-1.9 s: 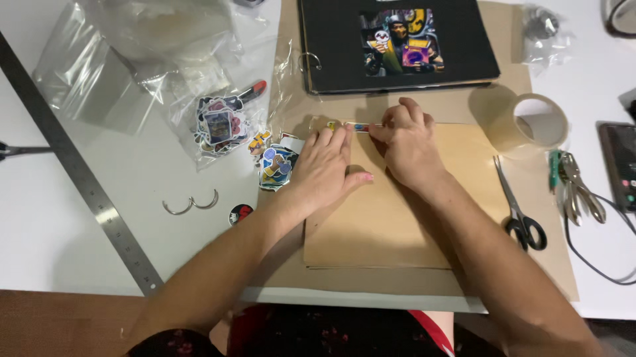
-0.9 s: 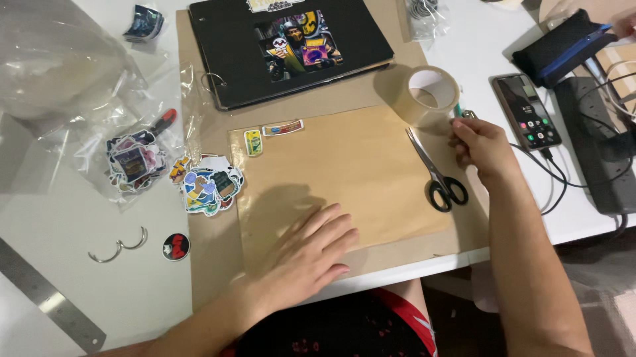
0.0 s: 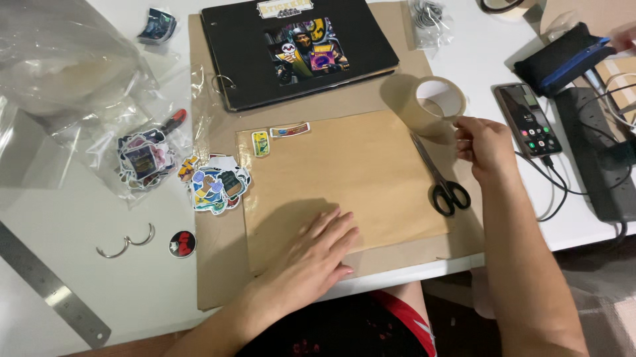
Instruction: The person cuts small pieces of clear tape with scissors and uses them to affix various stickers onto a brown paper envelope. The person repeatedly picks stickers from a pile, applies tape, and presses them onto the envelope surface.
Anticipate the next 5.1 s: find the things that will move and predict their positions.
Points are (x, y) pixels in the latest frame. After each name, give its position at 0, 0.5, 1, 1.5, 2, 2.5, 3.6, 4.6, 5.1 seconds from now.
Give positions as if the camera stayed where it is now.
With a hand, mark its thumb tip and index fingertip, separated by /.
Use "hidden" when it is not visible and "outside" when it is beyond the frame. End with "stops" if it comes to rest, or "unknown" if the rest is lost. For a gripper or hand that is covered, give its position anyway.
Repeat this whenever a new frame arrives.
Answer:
small piece of clear tape: hidden (457, 121) (384, 204) (301, 264) (296, 264) (310, 285) (311, 265) (328, 273) (331, 252)
left hand: (349, 270)/(357, 232) (428, 153)/(439, 116) (337, 189)/(352, 194) (292, 280)/(299, 283) (290, 281)/(290, 279) (295, 288)/(303, 295) (306, 260)/(286, 254) (310, 298)/(305, 243) (318, 256)/(317, 249)
right hand: (459, 120)/(459, 128) (462, 124)/(470, 140) (407, 223)/(394, 218) (341, 280)/(315, 268) (366, 263)/(345, 236) (322, 278)/(311, 266) (320, 269)/(321, 271) (344, 273)/(339, 261) (355, 249)/(347, 247)

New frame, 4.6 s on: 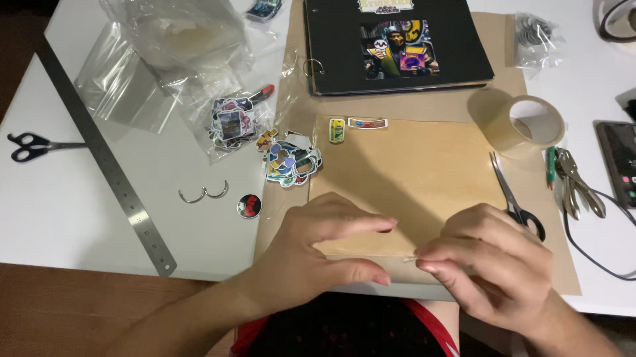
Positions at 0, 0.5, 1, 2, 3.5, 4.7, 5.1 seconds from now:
black-handled scissors: (513, 203) (513, 203) (512, 204) (496, 255) (421, 276) (512, 226) (506, 224)
small piece of clear tape: (409, 259) (412, 241) (415, 223) (417, 229) (424, 220) (275, 212) (247, 198)
left hand: (386, 277)/(392, 225) (406, 240)/(407, 232) (404, 242)/(408, 217) (406, 230)/(412, 223) (407, 226)/(412, 220) (268, 215)/(234, 181) (246, 208)/(204, 182)
right hand: (426, 263)/(422, 250) (431, 246)/(423, 242) (501, 237)/(500, 218) (468, 284)/(473, 264) (381, 301)/(405, 292) (524, 251)/(521, 227) (318, 176)/(321, 167)

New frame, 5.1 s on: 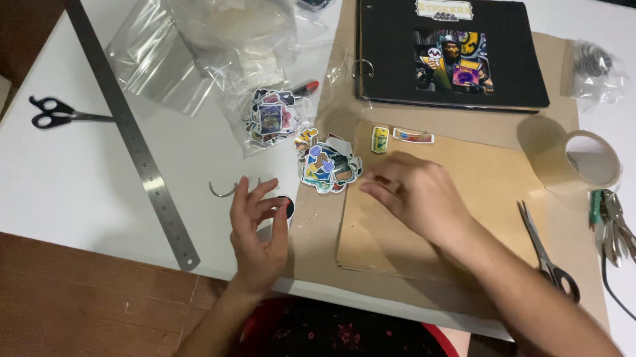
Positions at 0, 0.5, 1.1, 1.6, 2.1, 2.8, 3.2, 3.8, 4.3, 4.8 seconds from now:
dark teal and tan sticker: (343, 169) (339, 168) (365, 198) (371, 197) (367, 196) (382, 214) (442, 159) (438, 150) (446, 143) (435, 150)
small piece of clear tape: (286, 201) (287, 199) (352, 225) hidden hidden hidden hidden hidden hidden hidden
left hand: (283, 211)/(245, 180) (281, 206)/(240, 172) (340, 242)/(345, 220) (378, 239)/(353, 206) (362, 233)/(355, 209) (370, 225)/(323, 171) (393, 216)/(381, 142) (423, 202)/(440, 117) (425, 205)/(448, 117) (421, 202)/(447, 121)
right hand: (362, 188)/(366, 178) (349, 180)/(343, 174) (380, 199)/(373, 190) (382, 194)/(379, 197) (376, 190)/(371, 193) (391, 218)/(394, 209) (449, 163)/(455, 155) (447, 153)/(462, 138) (452, 148)/(463, 134) (441, 153)/(457, 135)

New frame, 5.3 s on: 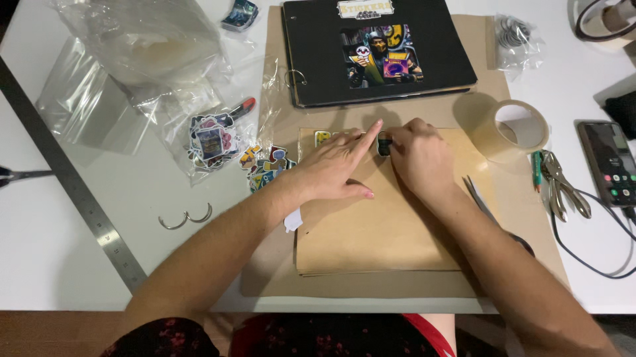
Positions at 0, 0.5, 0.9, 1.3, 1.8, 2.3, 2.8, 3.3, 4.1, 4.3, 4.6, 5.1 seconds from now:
drink cup sticker: (292, 220) (292, 220) (292, 220) (291, 219) (290, 219) (290, 217) (285, 294) (357, 290) (375, 261) (385, 255) (390, 229) (398, 202)
left hand: (373, 198)/(379, 121) (357, 144)/(353, 94) (313, 191)/(343, 166) (304, 220)/(337, 179) (296, 228)/(303, 193) (278, 238)/(300, 223) (281, 314)/(285, 310) (334, 337)/(342, 311) (371, 314)/(378, 285) (365, 237)/(357, 223) (375, 225)/(376, 221) (387, 205)/(387, 205)
right hand: (397, 148)/(392, 137) (402, 142)/(390, 142) (366, 177)/(366, 160) (339, 188)/(340, 170) (382, 165)/(377, 159) (437, 218)/(440, 195) (392, 234)/(390, 213) (361, 316)/(370, 291) (393, 264)/(378, 255) (403, 256)/(388, 242) (385, 229)/(386, 221) (401, 205)/(405, 194)

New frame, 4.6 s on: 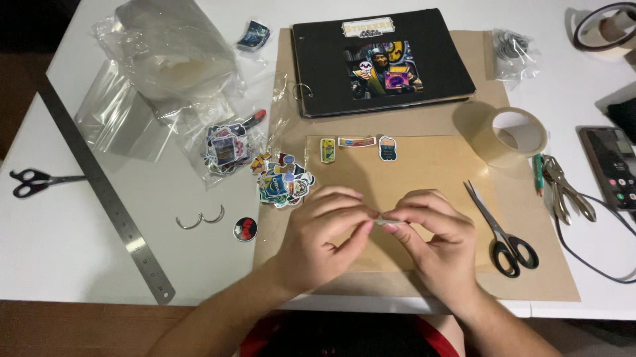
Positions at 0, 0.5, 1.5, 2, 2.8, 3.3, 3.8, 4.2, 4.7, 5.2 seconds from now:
drink cup sticker: (386, 221) (396, 201) (404, 152) stops
small piece of clear tape: hidden hidden hidden hidden hidden hidden (547, 159) (555, 162) (439, 209) (362, 208)
left hand: (372, 218)/(373, 214) (386, 204)/(386, 204) (407, 202)/(396, 154) (407, 200)/(402, 159) (408, 201)/(402, 160) (459, 197)/(476, 150) (488, 191)/(524, 149) (512, 172)/(521, 127) (427, 208)/(430, 201) (351, 211)/(354, 210)
right hand: (383, 224)/(384, 217) (401, 206)/(405, 195) (412, 153)/(416, 138) (411, 154)/(416, 141) (419, 176)/(415, 168) (562, 149)/(549, 161) (562, 158)/(556, 166) (569, 160)/(562, 166) (461, 222)/(454, 217) (490, 258)/(493, 227)

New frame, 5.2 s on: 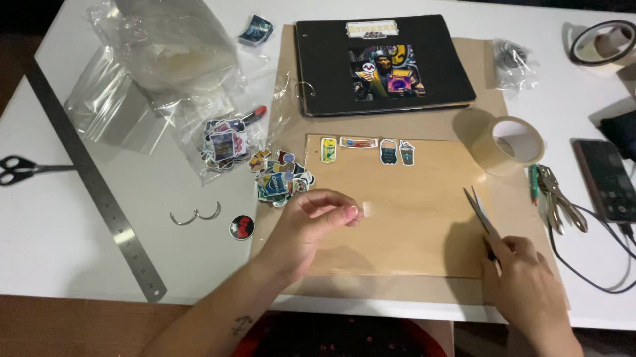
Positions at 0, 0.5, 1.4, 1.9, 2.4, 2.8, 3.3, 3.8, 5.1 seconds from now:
black-handled scissors: (494, 238) (494, 243) (397, 281) (397, 282) (401, 282) (404, 282) (465, 225) (459, 220) (459, 220)
small piece of clear tape: (366, 209) (375, 220) (394, 214) (394, 216) (392, 219) (377, 204) (379, 232) (394, 242) (387, 236)
clear tape snippet: hidden hidden hidden hidden hidden (351, 183) (363, 185) (365, 186) (370, 329)
left hand: (355, 212)/(357, 211) (360, 220)/(353, 225) (370, 218)/(364, 223) (370, 221)/(366, 225) (368, 221)/(367, 224) (353, 211)/(347, 189) (371, 239)/(355, 196) (381, 246)/(360, 193) (349, 317)/(357, 317)
right hand: (485, 264)/(488, 233) (498, 269)/(503, 239) (372, 312)/(384, 291) (368, 306)/(384, 290) (368, 300)/(386, 287) (384, 285)/(403, 278) (469, 254)/(470, 230) (406, 253)/(408, 237) (393, 242)/(387, 240)

